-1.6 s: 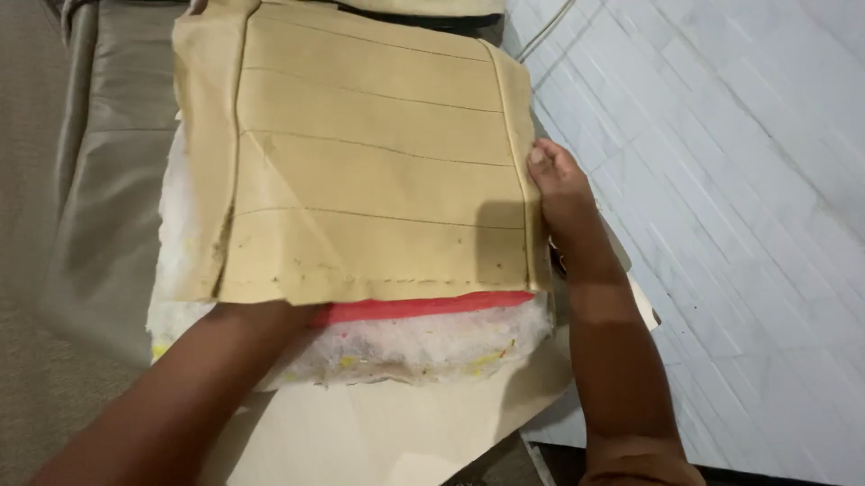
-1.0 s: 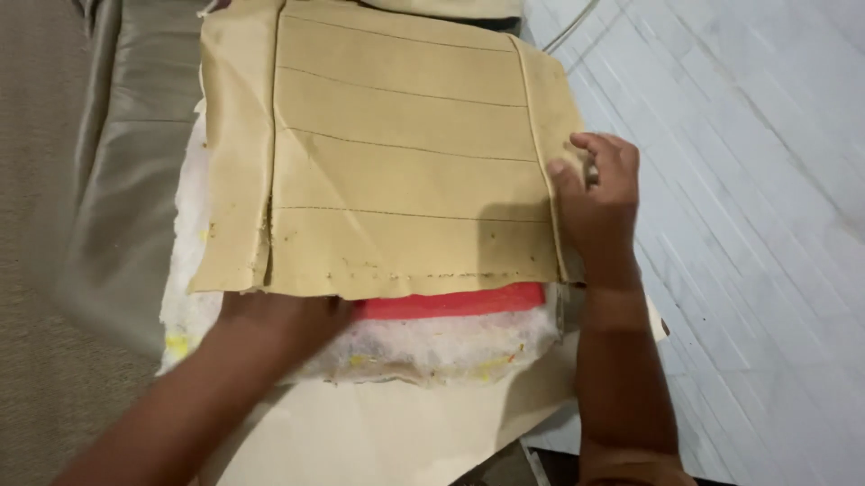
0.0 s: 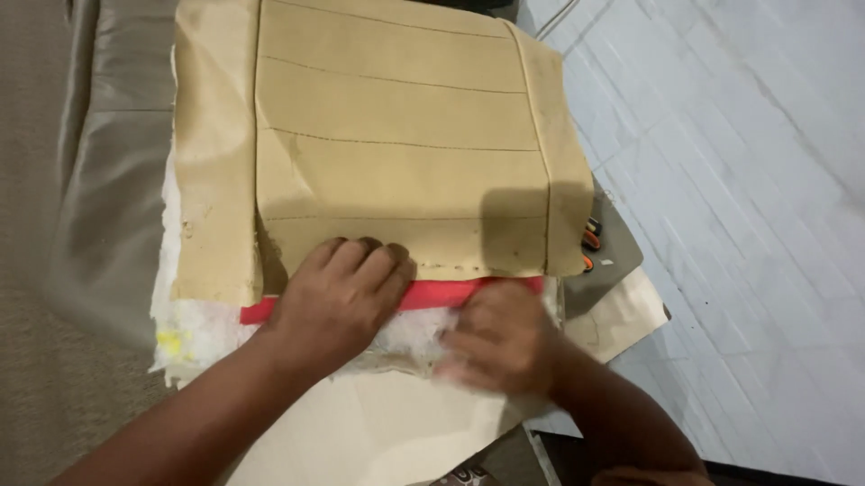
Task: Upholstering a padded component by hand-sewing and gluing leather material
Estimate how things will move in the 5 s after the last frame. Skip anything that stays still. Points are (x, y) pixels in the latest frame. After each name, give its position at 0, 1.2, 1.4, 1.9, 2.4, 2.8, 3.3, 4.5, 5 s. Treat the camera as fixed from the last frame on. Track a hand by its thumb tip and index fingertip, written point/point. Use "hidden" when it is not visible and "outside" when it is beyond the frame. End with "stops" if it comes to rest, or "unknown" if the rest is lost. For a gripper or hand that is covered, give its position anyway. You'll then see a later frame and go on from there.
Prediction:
left hand: (398, 269)/(408, 258) (411, 272)/(394, 267) (399, 258)/(385, 270) (405, 258)/(387, 269) (424, 319)/(417, 312) (429, 308)/(422, 302) (388, 304)/(373, 295) (431, 303)/(419, 282) (438, 315)/(437, 282)
right hand: (436, 339)/(447, 311) (430, 257)/(431, 253) (431, 255)/(433, 252) (437, 256)/(435, 254) (429, 271)/(432, 255) (451, 265)/(454, 261) (410, 292)/(422, 275) (476, 313)/(474, 271) (505, 251)/(498, 245)

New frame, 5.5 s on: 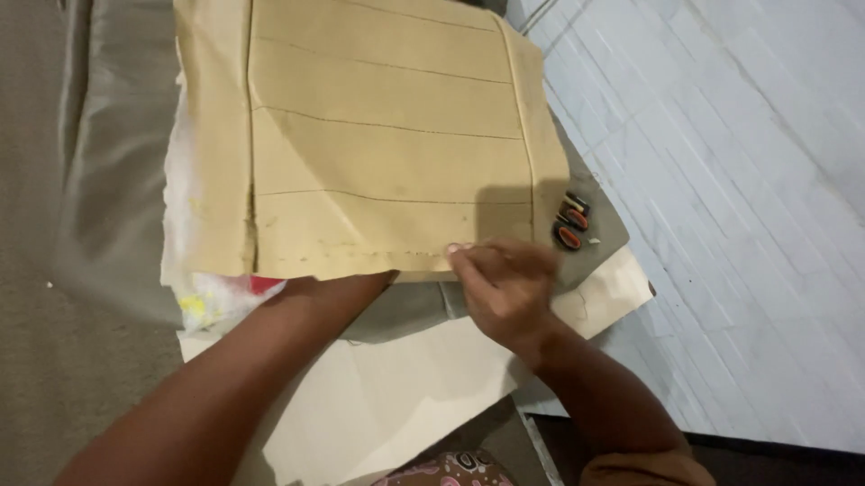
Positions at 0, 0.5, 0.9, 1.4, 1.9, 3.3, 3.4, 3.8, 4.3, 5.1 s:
tan leather padded cover: (372, 146) (372, 142) (370, 139) (346, 135) (354, 130) (341, 140) (341, 139) (344, 139) (342, 137) (351, 134)
needle with brown thread: hidden hidden hidden hidden hidden hidden hidden (580, 171) (559, 177) (573, 184)
left hand: (439, 294)/(448, 251) (408, 348)/(436, 293) (376, 265)/(395, 243) (375, 265)/(362, 246) (449, 203)/(433, 207) (463, 299)/(470, 276) (458, 299)/(467, 277) (458, 298)/(466, 277) (457, 295)/(466, 274) (523, 272)/(503, 208)
right hand: (465, 244)/(467, 271) (446, 250)/(445, 257) (443, 268)/(447, 247) (418, 272)/(420, 245) (486, 275)/(503, 244) (576, 238)/(565, 230) (584, 220)/(575, 214) (595, 169)/(588, 165) (568, 165)/(574, 169) (580, 168)/(581, 173)

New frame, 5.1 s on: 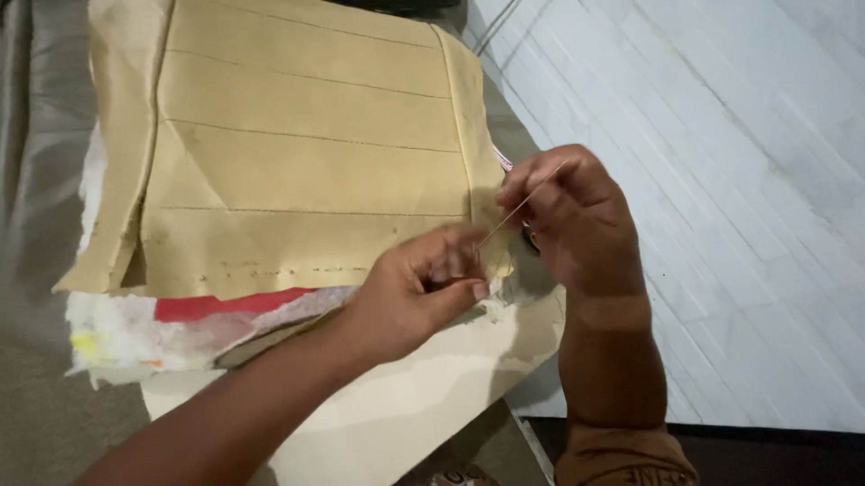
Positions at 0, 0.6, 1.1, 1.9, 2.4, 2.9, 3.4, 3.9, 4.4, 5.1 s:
needle with brown thread: (527, 200) (695, 136) (416, 329) (456, 326) (466, 313) (480, 271) (463, 274) (445, 273) (418, 378) (412, 329)
left hand: (485, 292)/(459, 228) (420, 387)/(425, 411) (405, 338)/(397, 358) (433, 395)/(430, 374) (439, 269)/(447, 282) (436, 284)/(453, 297) (424, 275)/(451, 288) (421, 284)/(446, 297) (423, 265)/(453, 291) (408, 262)/(424, 307)
right hand: (533, 183)/(534, 187) (667, 151)/(666, 166) (420, 342)/(418, 321) (445, 308)/(452, 276) (491, 274)/(458, 239) (505, 267)/(496, 272) (483, 269)/(474, 268) (461, 265)/(459, 253) (439, 447)/(422, 459) (428, 313)/(427, 316)

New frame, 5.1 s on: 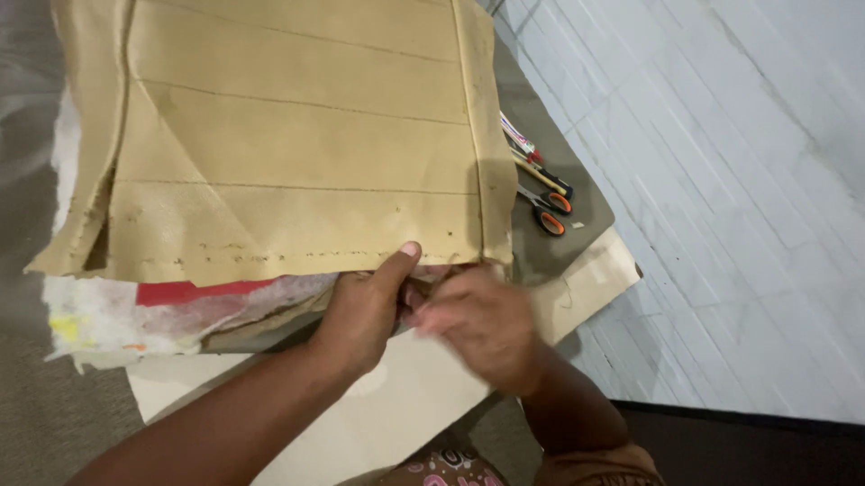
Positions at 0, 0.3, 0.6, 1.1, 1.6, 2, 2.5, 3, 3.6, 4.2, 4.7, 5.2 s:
needle with brown thread: (416, 321) (421, 350) (429, 333) (430, 303) (448, 332) (472, 256) (464, 262) (451, 263) (419, 263) (428, 379) (417, 285) (417, 377)
left hand: (413, 248)/(430, 295) (409, 243)/(447, 269) (423, 257)/(438, 274) (410, 258)/(430, 278) (429, 267)/(439, 273) (426, 269)/(435, 272) (424, 270)/(435, 278) (409, 259)/(437, 277) (414, 259)/(427, 287) (413, 246)/(442, 273) (399, 250)/(414, 295) (418, 256)/(433, 278)
right hand: (434, 304)/(433, 308) (425, 448)/(412, 457) (473, 330)/(430, 294) (440, 279)/(432, 267) (469, 308)/(443, 301) (500, 263)/(485, 260) (489, 264)/(477, 262) (468, 253)/(456, 255) (413, 257)/(419, 235) outside (427, 278)/(424, 284) (426, 436)/(435, 449)

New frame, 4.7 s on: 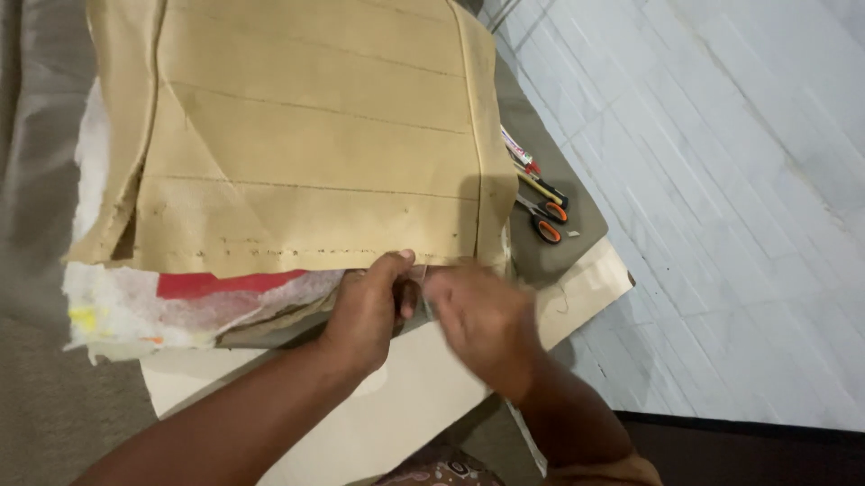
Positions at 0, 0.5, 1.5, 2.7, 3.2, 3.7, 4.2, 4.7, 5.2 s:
needle with brown thread: (424, 286) (420, 377) (454, 194) (429, 148) (401, 133) (400, 135) (378, 151) (319, 136) (417, 164)
left hand: (406, 253)/(419, 297) (423, 260)/(438, 281) (464, 206)/(454, 185) (415, 174)/(423, 161) (364, 151)/(383, 165) (368, 152)/(383, 164) (329, 129)/(356, 138) (197, 112)/(222, 127) (223, 155)/(270, 169)
right hand: (435, 278)/(431, 285) (431, 434)/(439, 447) (492, 145)/(447, 121) (423, 172)/(417, 164) (486, 166)/(487, 155) (479, 141)/(481, 138) (473, 160)/(476, 163) (545, 143)/(552, 155) (535, 156)/(527, 141)

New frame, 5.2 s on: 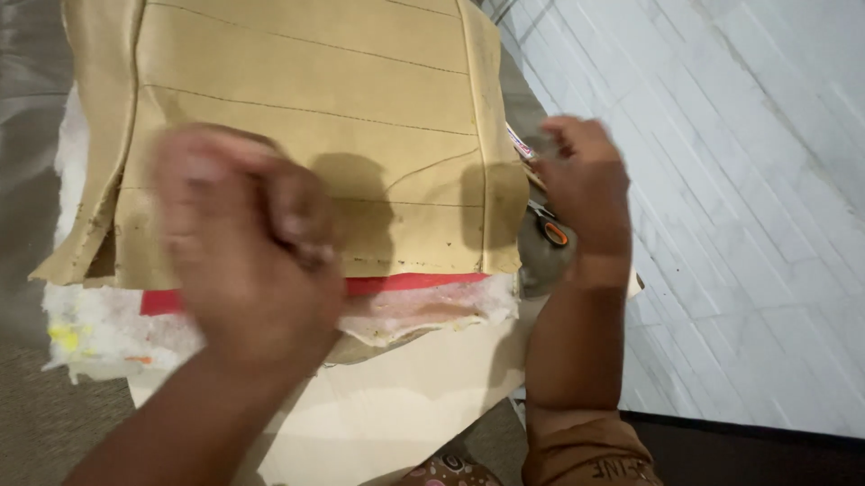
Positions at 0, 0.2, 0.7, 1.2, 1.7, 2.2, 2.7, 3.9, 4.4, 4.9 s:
tan leather padded cover: (300, 138) (300, 138) (300, 138) (300, 138) (307, 140) (309, 146) (303, 144) (255, 159) (315, 145) (352, 135)
needle with brown thread: (419, 170) (456, 180) (700, 199) (471, 378) (457, 368) (465, 356) (482, 371) stops
left hand: (209, 165)/(261, 178) (432, 241)/(449, 257) (494, 351)/(500, 372) (437, 378)/(448, 316) (377, 274)/(398, 241) (384, 268)/(397, 247) (387, 263)/(389, 262) (209, 339)/(240, 326) (213, 271)/(201, 251) (163, 155)/(136, 89)
right hand: (543, 158)/(535, 143) (551, 185)/(529, 191) (656, 230)/(642, 222) (447, 281)/(463, 241) (580, 179)/(568, 171) (582, 191)/(564, 187) (497, 145)/(487, 161) (472, 73)/(472, 73) (538, 161)/(563, 175) (494, 266)/(500, 270)

